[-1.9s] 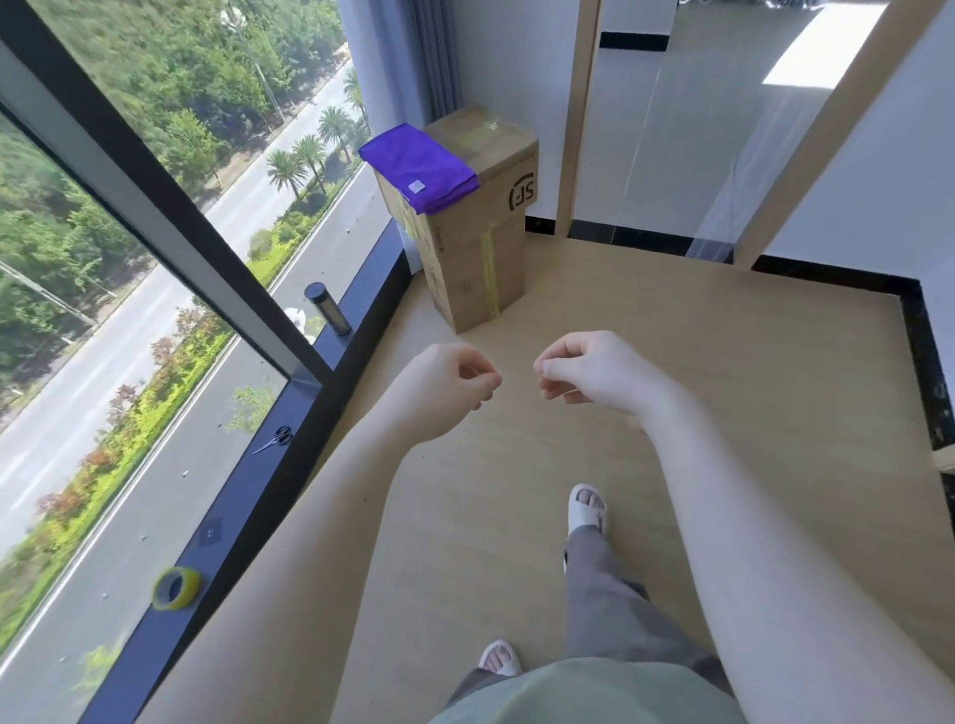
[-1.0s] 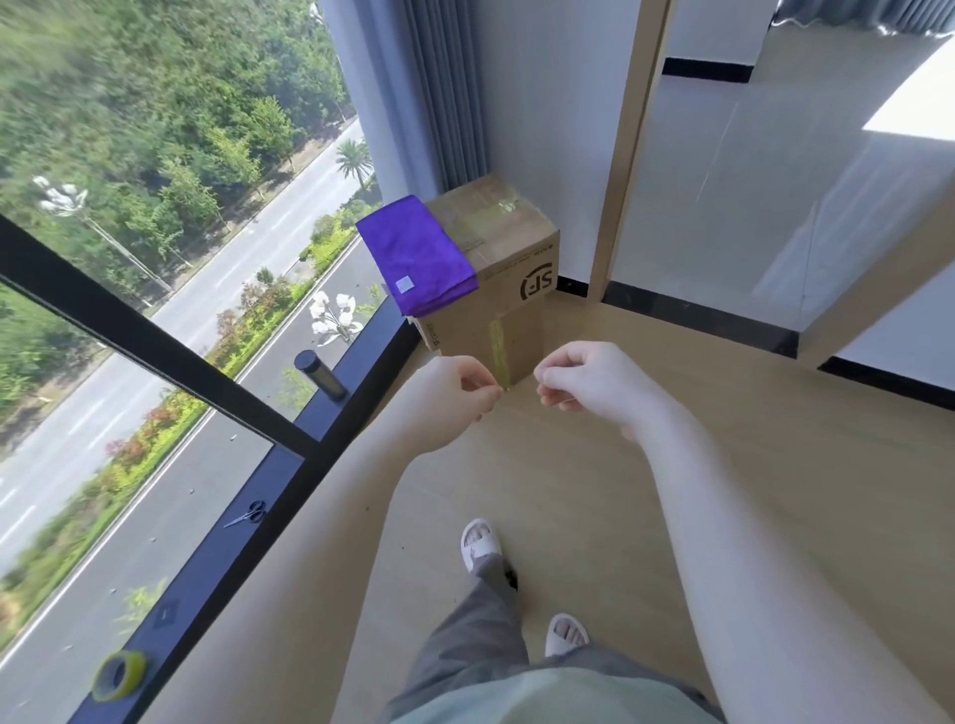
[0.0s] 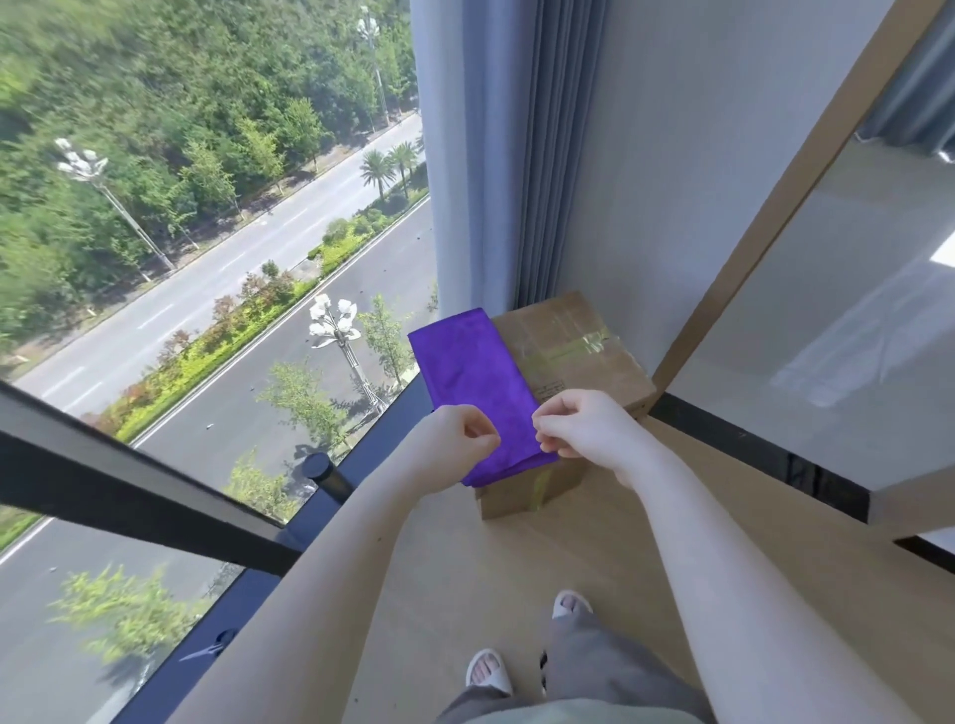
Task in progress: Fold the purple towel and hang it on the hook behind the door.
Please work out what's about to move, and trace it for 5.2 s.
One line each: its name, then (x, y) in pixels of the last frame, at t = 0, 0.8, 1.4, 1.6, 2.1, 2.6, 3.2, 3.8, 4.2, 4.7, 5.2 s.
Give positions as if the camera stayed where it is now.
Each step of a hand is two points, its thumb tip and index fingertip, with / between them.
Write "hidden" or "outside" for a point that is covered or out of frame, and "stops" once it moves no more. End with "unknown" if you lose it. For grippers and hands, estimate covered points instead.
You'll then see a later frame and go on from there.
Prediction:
purple towel: (482, 391) (482, 391) (482, 391) (481, 386) (481, 389) (479, 378) (478, 374) (405, 408) (258, 573) outside outside
left hand: (491, 435)/(497, 442) (463, 343)/(462, 346) (450, 364)/(443, 347) (457, 370)/(448, 355) (451, 365)/(446, 355) (446, 313)/(423, 291) (420, 338)/(411, 333) (308, 393)/(297, 383) (135, 642)/(132, 630) outside unknown
right hand: (541, 420)/(534, 422) (501, 316)/(500, 318) (479, 311)/(488, 310) (479, 319)/(477, 315) (464, 317)/(466, 317) (463, 319)/(453, 313) (456, 306)/(441, 307) (375, 332)/(373, 336) (239, 479)/(233, 493) outside unknown

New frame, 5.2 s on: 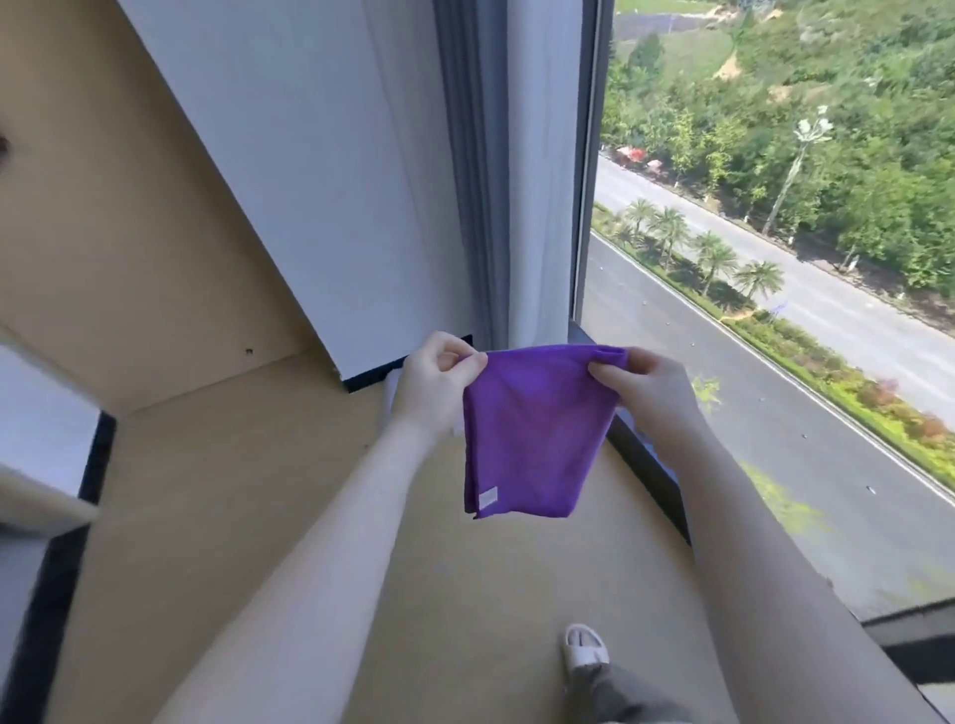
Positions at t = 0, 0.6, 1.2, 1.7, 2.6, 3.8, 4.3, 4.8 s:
purple towel: (536, 428) (413, 335) (277, 332) (190, 310) (106, 244) (28, 221) (21, 197) (8, 145)
left hand: (482, 357)/(476, 365) (342, 284)/(349, 276) (174, 271)/(182, 261) (79, 255)/(84, 245) (6, 192)/(7, 180) outside outside outside
right hand: (593, 370)/(583, 369) (437, 261)/(431, 260) (272, 247)/(264, 247) (179, 234)/(172, 234) (90, 174)/(89, 178) outside outside outside

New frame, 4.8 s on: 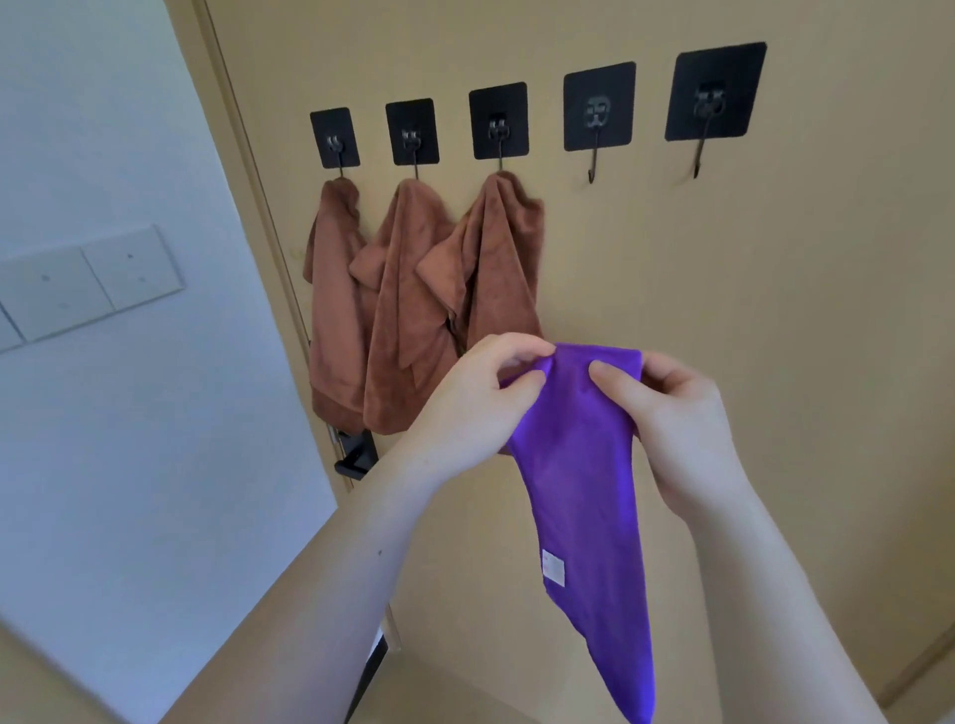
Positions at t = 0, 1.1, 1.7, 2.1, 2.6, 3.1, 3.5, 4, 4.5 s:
purple towel: (585, 500) (557, 273) (567, 279) (558, 293) (561, 302) (567, 308) (569, 325) (577, 316) (580, 319)
left hand: (533, 373)/(556, 352) (565, 175)/(561, 168) (575, 165)/(595, 156) (582, 167)/(597, 171) (601, 193)/(608, 182) (606, 190)/(601, 186) (604, 186)/(605, 182) (601, 187)/(610, 178) (600, 189)/(609, 175)
right hand: (596, 368)/(591, 368) (627, 187)/(614, 202) (634, 151)/(635, 146) (623, 179)/(620, 182) (614, 212)/(590, 199) (585, 232)/(560, 236) (571, 270)/(552, 260) (571, 328)/(553, 316) (568, 372)/(554, 363)

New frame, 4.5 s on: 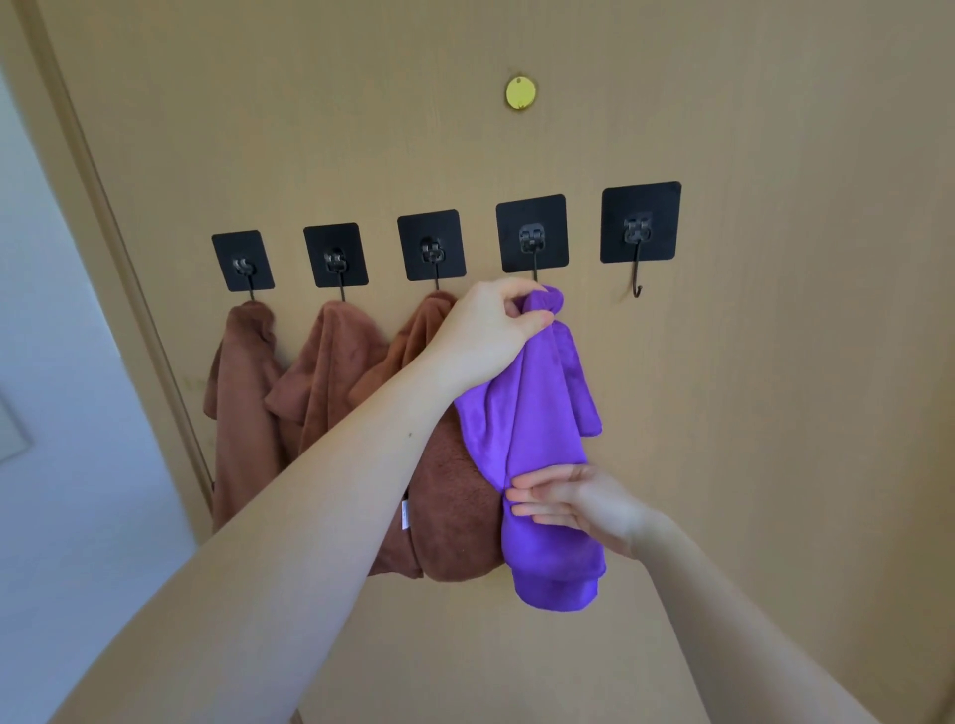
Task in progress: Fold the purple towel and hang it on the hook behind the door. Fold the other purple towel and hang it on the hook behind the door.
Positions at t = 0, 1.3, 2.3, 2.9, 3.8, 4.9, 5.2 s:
purple towel: (542, 440) (541, 437) (539, 482) hidden hidden hidden hidden
left hand: (545, 309)/(551, 294) (547, 330)/(538, 289) outside unknown
right hand: (532, 493)/(515, 484) (557, 577)/(536, 578) outside unknown

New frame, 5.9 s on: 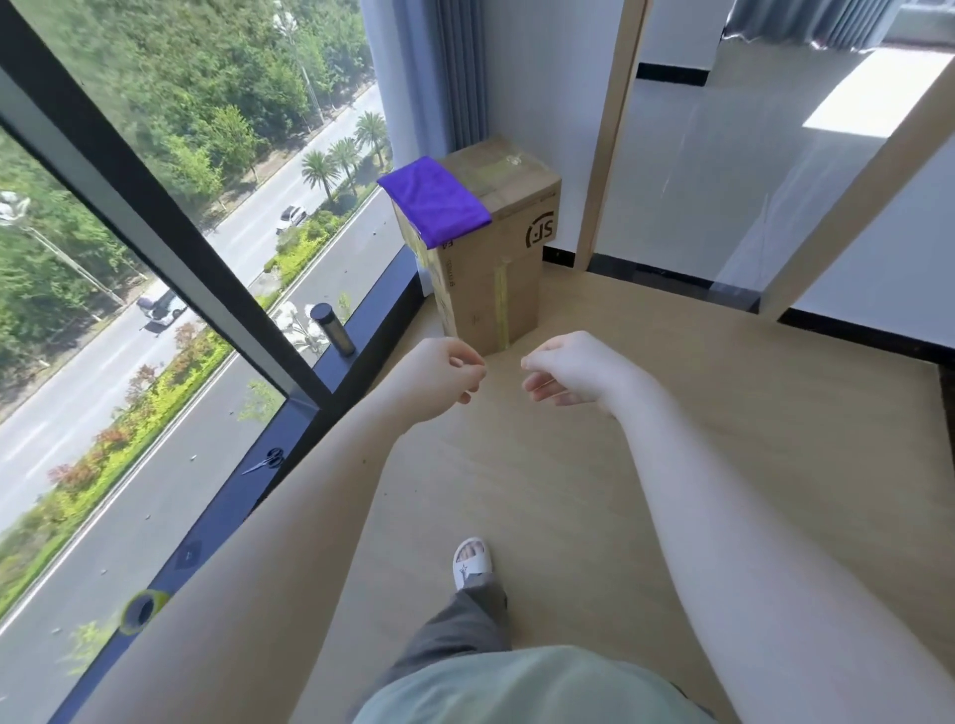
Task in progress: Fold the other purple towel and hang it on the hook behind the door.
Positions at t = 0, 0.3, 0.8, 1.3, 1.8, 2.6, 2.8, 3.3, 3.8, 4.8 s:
purple towel: (434, 200) (434, 200) (434, 200) (434, 200) (434, 200) (440, 210) (443, 222) (443, 233) (436, 203) (319, 147)
left hand: (479, 363)/(486, 368) (452, 277)/(457, 282) (427, 225)/(432, 232) (440, 166)/(436, 177) (444, 144)/(443, 152) (385, 150)/(387, 154) (386, 164)/(376, 169) (388, 177)/(380, 182) (391, 154)/(387, 156) (280, 111)/(271, 110)
right hand: (528, 360)/(524, 368) (495, 272)/(491, 281) (464, 215)/(462, 224) (465, 154)/(461, 161) (479, 134)/(474, 141) (418, 140)/(424, 142) (422, 147)/(425, 153) (413, 161)/(415, 165) (406, 129)/(400, 131) (311, 89)/(306, 93)

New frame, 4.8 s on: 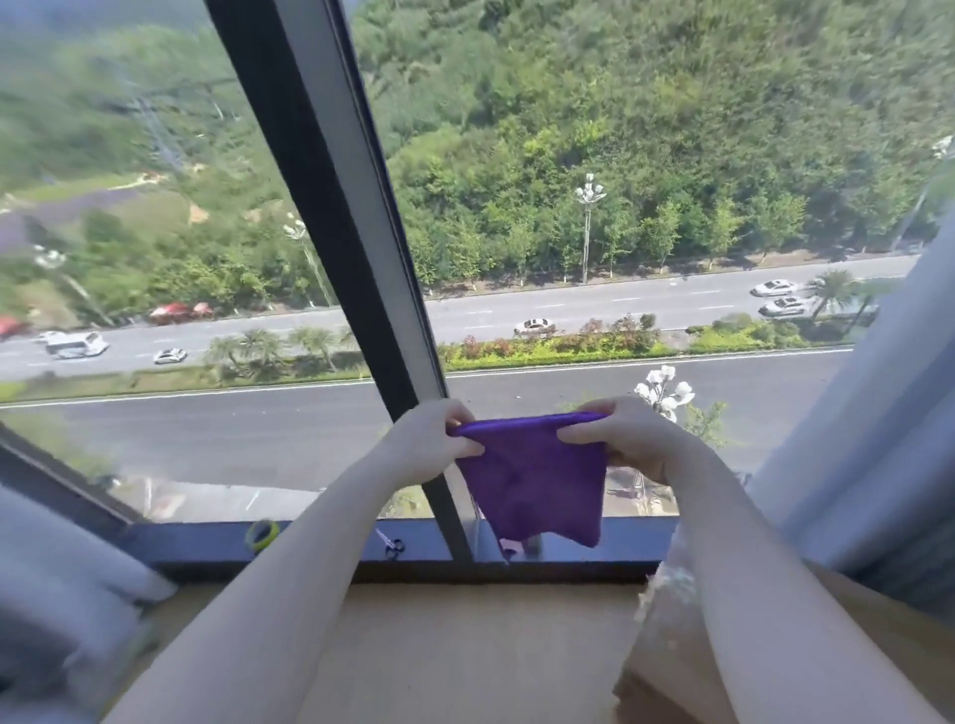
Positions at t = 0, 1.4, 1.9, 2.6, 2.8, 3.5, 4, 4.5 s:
purple towel: (536, 478) outside outside outside outside hidden hidden hidden
left hand: (484, 444)/(478, 435) outside outside unknown
right hand: (561, 440)/(560, 434) outside outside outside unknown

